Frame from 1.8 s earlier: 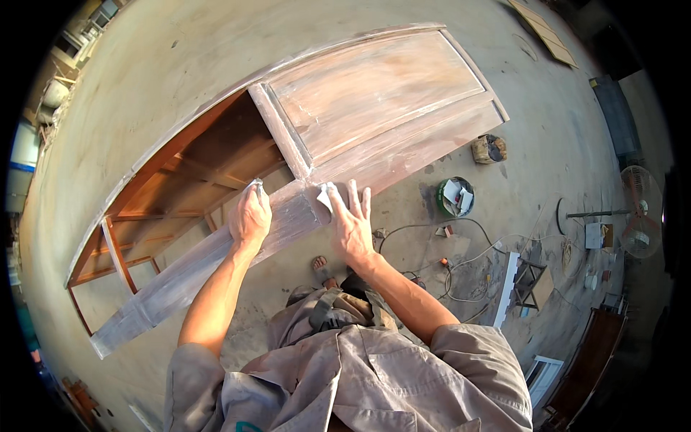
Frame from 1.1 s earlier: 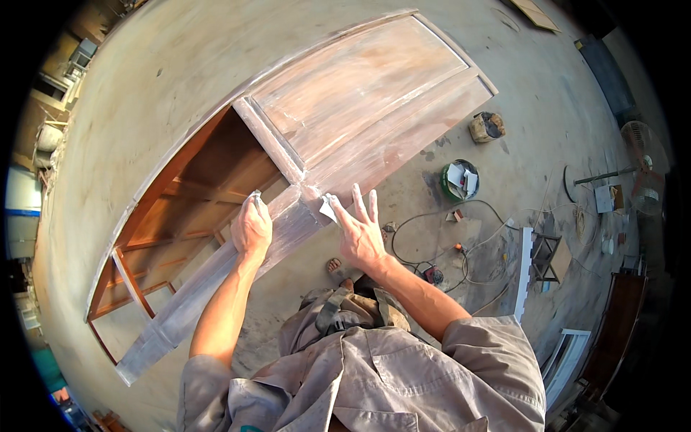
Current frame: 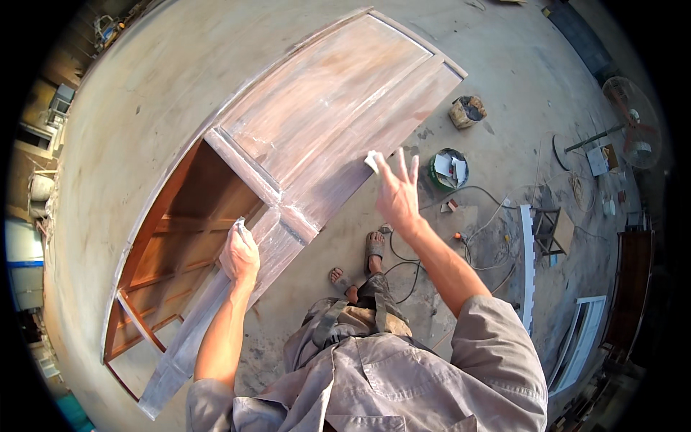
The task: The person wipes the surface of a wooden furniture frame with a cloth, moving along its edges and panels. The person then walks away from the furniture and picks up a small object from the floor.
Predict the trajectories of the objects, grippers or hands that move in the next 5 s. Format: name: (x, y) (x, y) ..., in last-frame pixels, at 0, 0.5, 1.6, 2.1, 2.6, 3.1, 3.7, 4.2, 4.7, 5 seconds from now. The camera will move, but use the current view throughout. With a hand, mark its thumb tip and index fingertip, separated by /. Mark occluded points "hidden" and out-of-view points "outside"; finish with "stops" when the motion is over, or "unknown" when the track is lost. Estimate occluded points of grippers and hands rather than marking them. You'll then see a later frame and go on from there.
folded white-grey sandpaper sheet: (374, 161) (358, 168) (393, 120) (329, 195) (366, 162) (412, 114) (450, 80) (430, 80) (374, 150) (446, 70)
small crumpled sandpaper piece: (240, 222) (238, 226) (237, 228) (237, 232) (231, 238) (228, 241) stops
left hand: (243, 230)/(239, 225) (242, 231)/(239, 227) (241, 237)/(236, 233) (241, 236)/(236, 231) (235, 243)/(229, 239) (231, 246)/(224, 243) stops
right hand: (375, 197)/(368, 167) (370, 195)/(366, 165) (377, 166)/(374, 137) (358, 207)/(343, 178) (388, 169)/(378, 140) (423, 138)/(414, 111) (455, 89)/(448, 72) (437, 96)/(431, 76) (396, 158)/(380, 133) (444, 82)/(440, 65)

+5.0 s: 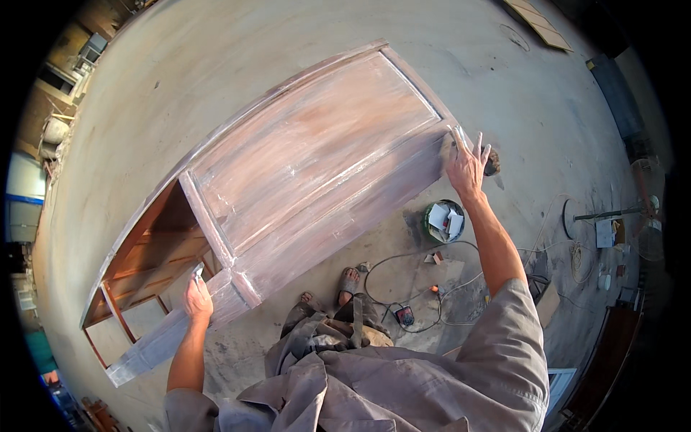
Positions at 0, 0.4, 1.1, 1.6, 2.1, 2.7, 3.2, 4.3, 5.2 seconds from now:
folded white-grey sandpaper sheet: (450, 139) (406, 149) (296, 223) (325, 195) (354, 193) (334, 282) (384, 351) (442, 225) hidden
small crumpled sandpaper piece: (198, 272) (199, 271) (202, 273) (202, 272) (205, 263) (323, 274) (386, 333) hidden hidden
left hand: (200, 279)/(195, 273) (202, 282)/(198, 275) (206, 280)/(202, 272) (209, 280)/(204, 273) (210, 281)/(206, 266) (324, 277)/(339, 275) (386, 338)/(383, 344) (441, 229)/(439, 224) (422, 237)/(419, 238)
right hand: (444, 155)/(445, 132) (396, 178)/(389, 153) (317, 237)/(301, 218) (325, 229)/(309, 211) (333, 235)/(324, 209) (336, 311)/(344, 294) (399, 356)/(398, 350) (382, 392)/(377, 391) (458, 334)/(445, 332)

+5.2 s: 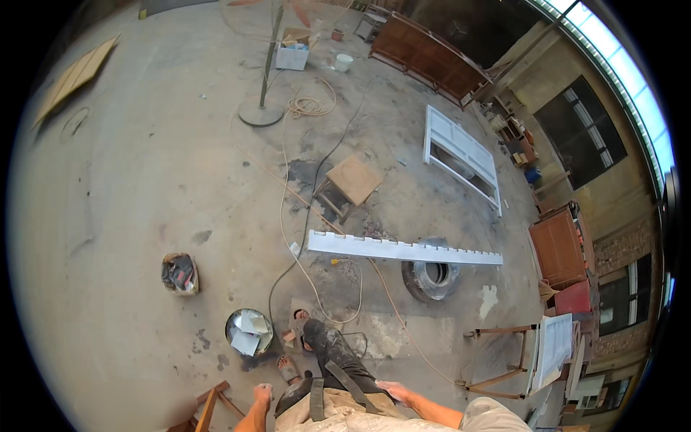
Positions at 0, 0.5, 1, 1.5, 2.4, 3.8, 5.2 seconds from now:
left hand: (270, 384)/(271, 385) (216, 367)/(220, 369) (235, 318)/(239, 322) (113, 181)/(115, 185) (130, 95)/(129, 99) outside outside
right hand: (378, 384)/(374, 384) (344, 282)/(340, 287) (248, 164)/(246, 168) (273, 179)/(279, 184) (205, 74)/(206, 77) (257, 50)/(257, 52) (348, 22)/(348, 25)

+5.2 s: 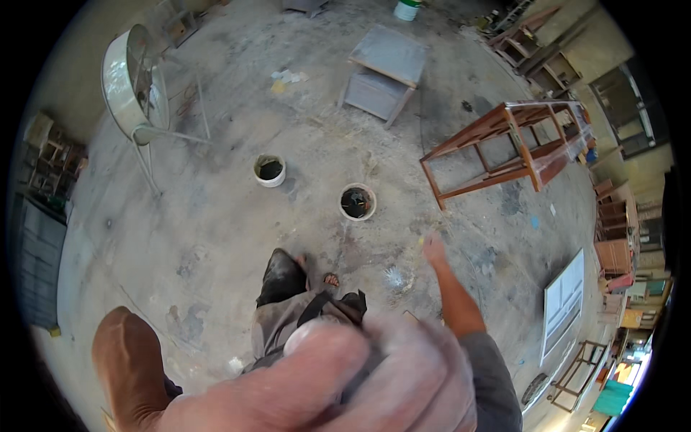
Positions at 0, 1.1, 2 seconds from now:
left hand: (413, 413)/(423, 401) (255, 111)/(251, 114) (298, 6)/(298, 8)
right hand: (429, 243)/(430, 246) (387, 62)/(386, 65) (380, 82)/(380, 86)

